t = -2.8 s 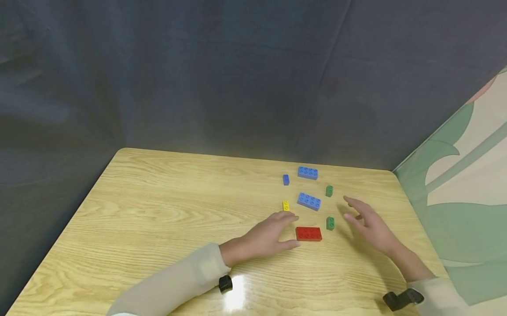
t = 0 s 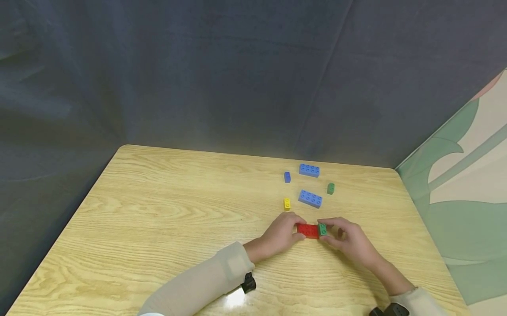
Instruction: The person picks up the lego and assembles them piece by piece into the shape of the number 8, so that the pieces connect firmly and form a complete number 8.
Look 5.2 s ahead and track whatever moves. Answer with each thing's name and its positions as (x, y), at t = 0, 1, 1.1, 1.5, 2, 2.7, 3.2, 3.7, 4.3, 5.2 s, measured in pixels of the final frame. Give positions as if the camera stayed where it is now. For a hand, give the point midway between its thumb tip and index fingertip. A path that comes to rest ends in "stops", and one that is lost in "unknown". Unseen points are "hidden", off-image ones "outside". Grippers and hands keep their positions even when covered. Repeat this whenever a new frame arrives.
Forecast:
left hand: (311, 231) (311, 230) (312, 231) (311, 231) (312, 219) (296, 198) (294, 203) (295, 204) (295, 203) (302, 210)

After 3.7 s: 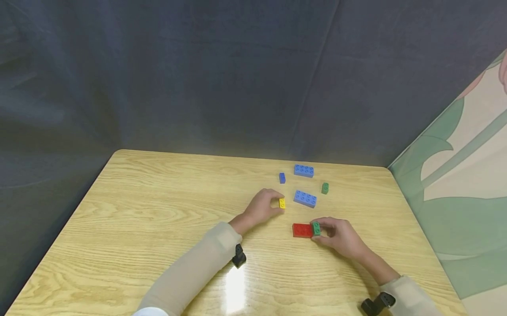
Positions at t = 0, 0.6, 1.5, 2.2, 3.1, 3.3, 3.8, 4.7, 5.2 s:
small yellow lego brick: (282, 203) (282, 202) (289, 208) (298, 221) (298, 226) stops
left hand: (290, 204) (290, 203) (297, 209) (306, 223) (306, 229) (306, 230) (305, 232) (308, 202) (312, 192)

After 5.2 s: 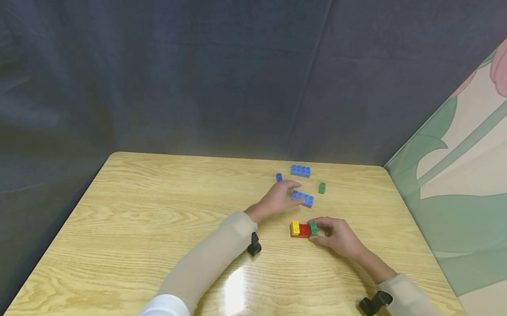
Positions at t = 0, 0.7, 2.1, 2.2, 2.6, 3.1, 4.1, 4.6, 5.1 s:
large light blue lego brick: (303, 198) (302, 200) (303, 198) (303, 199) (307, 201) (308, 212) (307, 224) stops
left hand: (308, 192) (306, 198) (307, 197) (307, 198) (310, 201) (312, 213) (310, 227) stops

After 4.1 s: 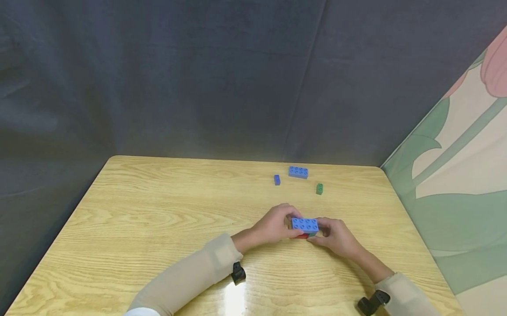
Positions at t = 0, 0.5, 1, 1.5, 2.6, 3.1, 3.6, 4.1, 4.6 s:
left hand: (308, 227) (308, 227) (308, 227) (308, 229) (309, 220) (304, 197) (295, 186) (290, 177) (288, 177)

